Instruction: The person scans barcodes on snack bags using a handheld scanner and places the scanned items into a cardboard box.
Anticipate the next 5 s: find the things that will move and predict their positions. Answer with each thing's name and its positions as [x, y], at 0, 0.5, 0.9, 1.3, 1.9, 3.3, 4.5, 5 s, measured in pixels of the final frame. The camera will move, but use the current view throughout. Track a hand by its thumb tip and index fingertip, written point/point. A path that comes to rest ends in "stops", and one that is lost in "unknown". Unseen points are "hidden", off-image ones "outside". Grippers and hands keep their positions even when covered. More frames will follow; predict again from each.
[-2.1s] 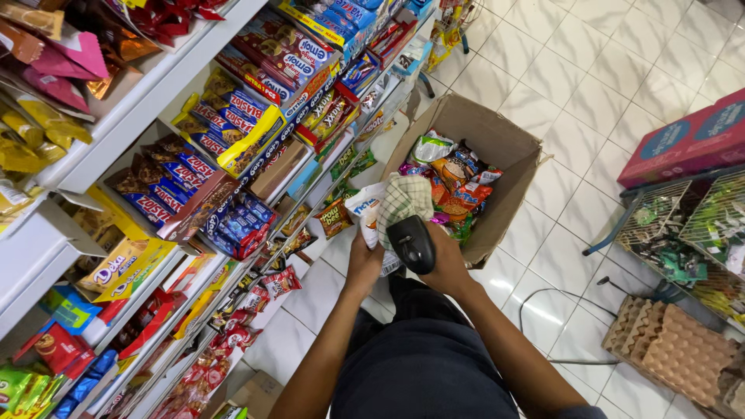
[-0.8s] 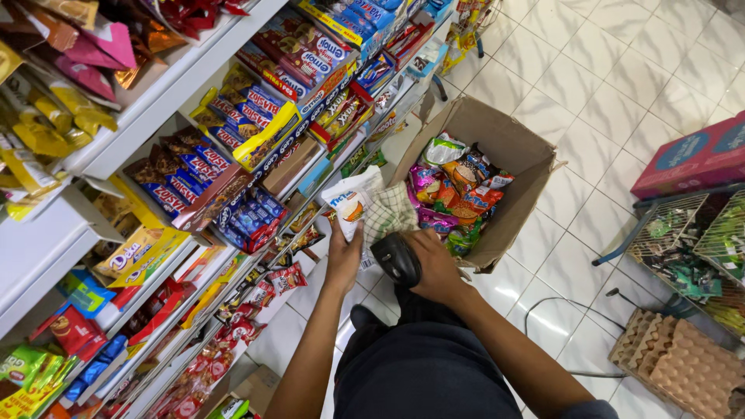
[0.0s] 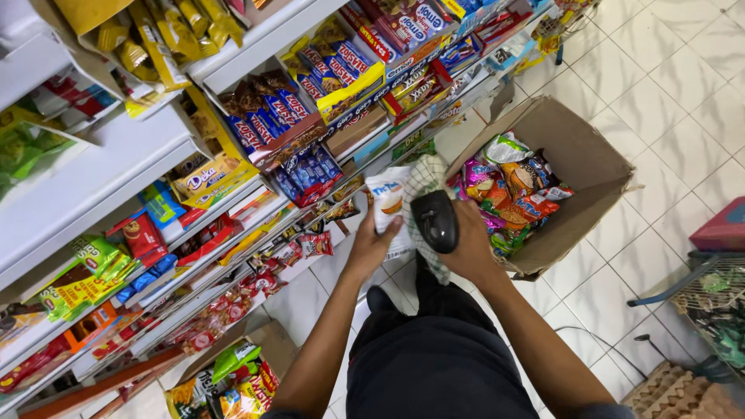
black handheld barcode scanner: [434, 221] [472, 213] [441, 254] [500, 253] [493, 221] [491, 97] hidden hidden
green checkered cloth: [426, 184] [435, 234] [412, 296] [457, 253] [464, 226] [472, 238] stops
white TicTac snack bag: [390, 204] [370, 211] [397, 235] [409, 228] [424, 196] [412, 81] hidden hidden
left hand: [399, 219]/[393, 197] [355, 221]/[362, 207] [378, 238]/[397, 235] [390, 230]/[404, 222] [420, 209]/[411, 189] [383, 166]/[337, 102] unknown
right hand: [433, 241]/[442, 212] [453, 238]/[459, 218] [421, 279]/[427, 254] [476, 265]/[481, 255] [476, 229]/[479, 229] [458, 135]/[434, 92] unknown

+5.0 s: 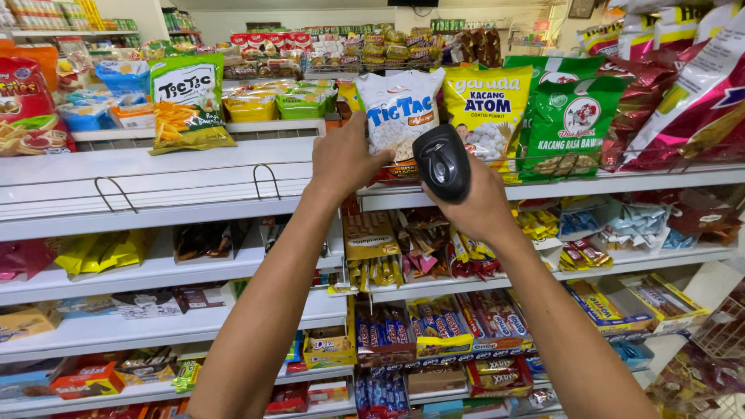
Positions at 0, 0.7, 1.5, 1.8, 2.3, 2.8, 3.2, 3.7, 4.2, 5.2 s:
black handheld barcode scanner: [442, 163] [597, 405] outside outside outside outside outside outside outside outside
left hand: [393, 158]/[363, 132] [543, 411]/[544, 403] outside outside outside outside outside outside outside outside
right hand: [427, 187]/[439, 162] outside/[566, 396] outside outside outside outside outside outside outside outside

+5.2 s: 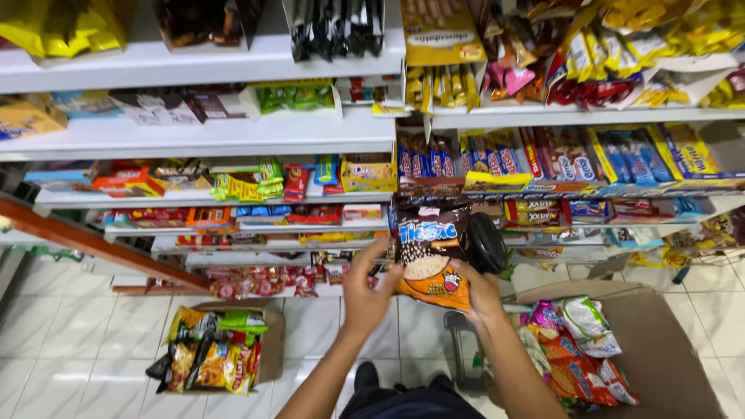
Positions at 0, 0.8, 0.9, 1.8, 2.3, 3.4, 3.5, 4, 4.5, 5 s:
black handheld barcode scanner: [485, 242] [515, 143] [518, 119] outside outside outside outside outside outside [660, 148]
brown TicTac snack bag: [432, 253] [422, 147] [406, 94] outside outside outside outside outside outside outside
left hand: [398, 268]/[385, 244] [355, 164]/[361, 137] [319, 118]/[312, 82] outside outside outside outside outside outside [571, 113]/[618, 71]
right hand: [454, 267]/[449, 251] [455, 157]/[485, 130] [457, 129]/[475, 99] outside outside outside outside outside outside [593, 141]/[671, 80]

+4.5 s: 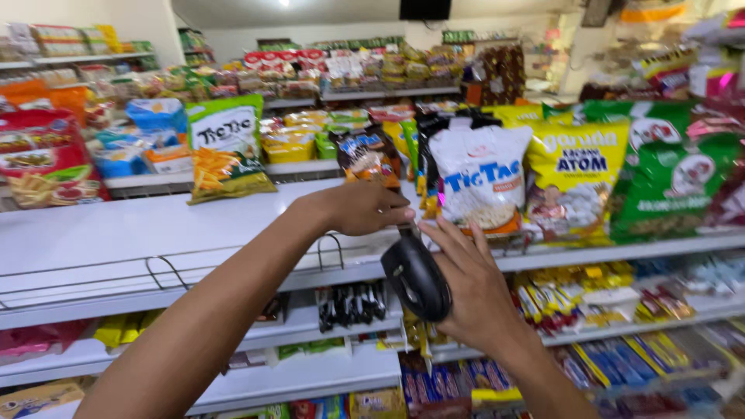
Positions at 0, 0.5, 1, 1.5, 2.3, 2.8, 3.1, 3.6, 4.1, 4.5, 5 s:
black handheld barcode scanner: [416, 278] outside outside outside outside outside outside outside outside outside outside
left hand: [412, 215]/[408, 213] [559, 413]/[575, 384] outside outside outside outside outside outside outside outside outside
right hand: [418, 300]/[424, 260] outside/[612, 381] outside outside outside outside outside outside outside outside outside

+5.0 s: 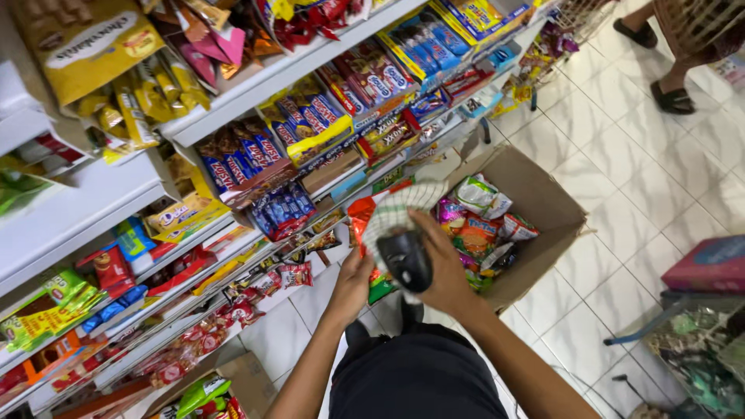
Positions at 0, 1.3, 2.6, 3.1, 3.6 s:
black handheld barcode scanner: [405, 260] [494, 262] [465, 239] [442, 184] [453, 197]
green checkered cloth: [402, 212] [465, 262] [444, 251] [443, 144] [435, 174]
orange TicTac snack bag: [367, 233] [442, 240] [395, 237] [387, 222] [401, 217]
left hand: [371, 250]/[381, 238] [433, 232]/[427, 222] [376, 255]/[388, 244] [373, 248]/[379, 232] [388, 240]/[395, 226]
right hand: [397, 277]/[404, 227] [464, 280]/[473, 261] [454, 262]/[461, 244] [448, 203]/[451, 182] [451, 213]/[457, 197]

